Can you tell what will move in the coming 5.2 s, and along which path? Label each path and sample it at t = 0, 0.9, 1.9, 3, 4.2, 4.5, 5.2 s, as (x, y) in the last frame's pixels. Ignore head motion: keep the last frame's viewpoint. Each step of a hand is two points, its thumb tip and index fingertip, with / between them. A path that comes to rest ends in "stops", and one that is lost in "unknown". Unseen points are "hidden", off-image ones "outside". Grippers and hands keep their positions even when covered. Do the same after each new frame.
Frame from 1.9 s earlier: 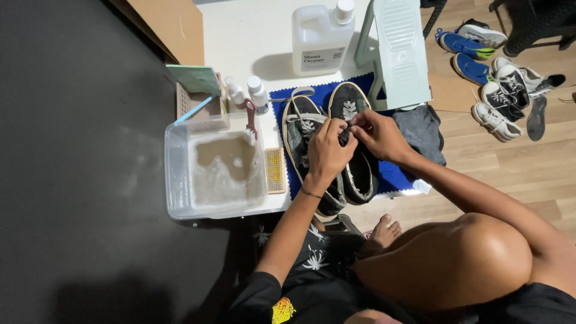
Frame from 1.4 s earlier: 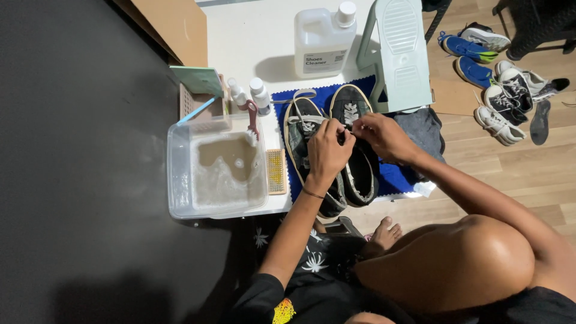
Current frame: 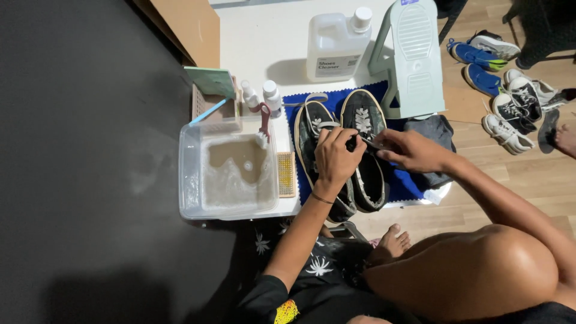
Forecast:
grey-white shoelace: (364, 132) (362, 125) (362, 126) (363, 122) (362, 120) (363, 122) (366, 124)
right hand: (382, 156)/(380, 148) (367, 146)/(368, 138) (374, 148)/(371, 140) (372, 136)/(370, 127) (369, 129)/(375, 128) (371, 131)/(369, 131) (384, 127)/(389, 122)

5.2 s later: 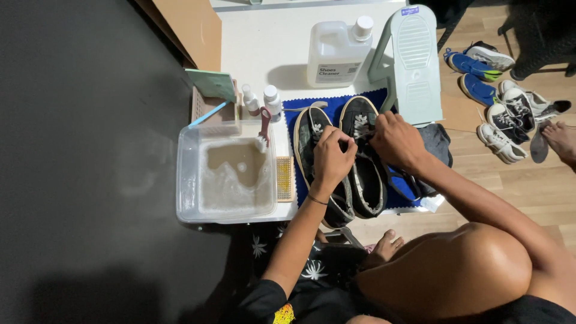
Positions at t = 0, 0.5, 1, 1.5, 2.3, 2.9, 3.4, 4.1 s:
right hand: (379, 133)/(384, 128) (384, 127)/(386, 125) (368, 137)/(370, 136) (366, 139)/(367, 137) (381, 150)/(374, 145) (378, 147)/(379, 145) (371, 145)/(371, 142) (370, 146)/(365, 137)

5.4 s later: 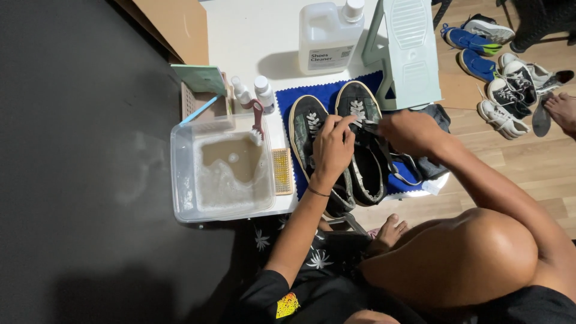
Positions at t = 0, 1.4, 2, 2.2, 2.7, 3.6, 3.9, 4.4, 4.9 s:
left hand: (346, 129)/(354, 121) (351, 130)/(354, 126) (344, 117)/(339, 115) (359, 121)/(363, 107) (356, 128)/(355, 125) (361, 127)/(359, 119) (353, 110)/(353, 111) (364, 129)/(364, 118) (356, 114)/(355, 115)
right hand: (387, 139)/(389, 139) (363, 134)/(370, 135) (371, 132)/(372, 137) stops

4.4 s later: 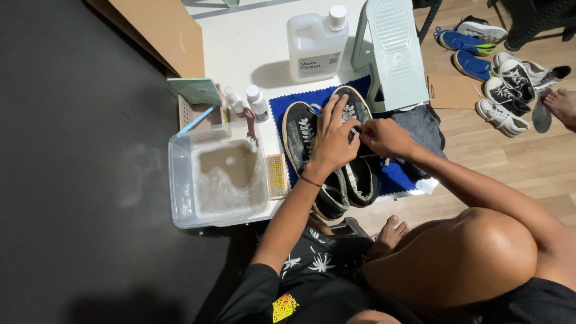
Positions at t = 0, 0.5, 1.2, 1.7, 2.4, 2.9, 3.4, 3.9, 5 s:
left hand: (357, 134)/(356, 123) (348, 119)/(347, 121) (353, 135)/(351, 130) (323, 112)/(333, 114) (349, 135)/(355, 121) (352, 129)/(352, 122) (348, 124)/(346, 121) (353, 126)/(353, 120) (332, 111)/(333, 110)

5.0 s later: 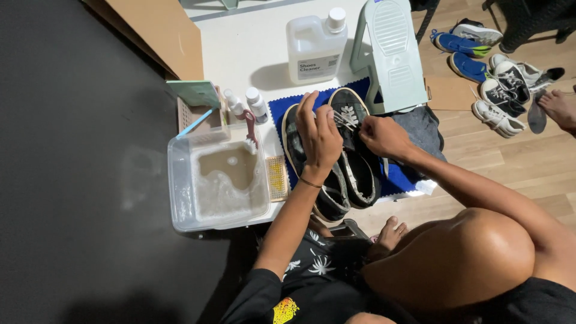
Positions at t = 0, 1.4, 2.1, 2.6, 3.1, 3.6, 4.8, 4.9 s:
left hand: (330, 111)/(331, 110) (331, 111)/(332, 118) (345, 123)/(344, 123) (354, 120)/(354, 108) (338, 114)/(339, 115) (350, 130)/(345, 125) (346, 136)/(345, 105) (343, 134)/(342, 109)
right hand: (362, 134)/(366, 135) (362, 135)/(364, 135) (360, 136)/(364, 135) (362, 134)/(366, 135) (360, 133)/(367, 134) (360, 134)/(365, 137) (355, 132)/(350, 124) (355, 132)/(351, 124)

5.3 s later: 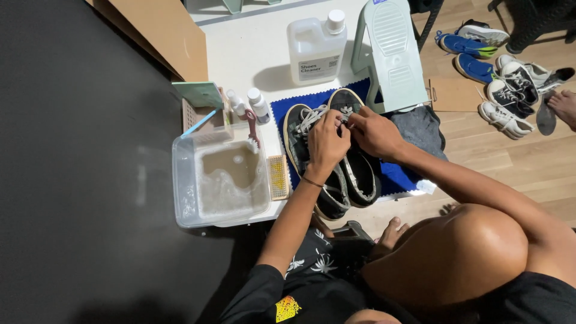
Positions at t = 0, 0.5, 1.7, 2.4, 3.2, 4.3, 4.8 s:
grey-white shoelace: (345, 115) (343, 116) (349, 126) (349, 126) (346, 121) stops
right hand: (355, 130)/(352, 125) (352, 125)/(349, 123) (362, 133)/(361, 137) (373, 133)/(373, 142) (365, 139)/(362, 139) (372, 136)/(374, 141) (365, 135)/(364, 134)

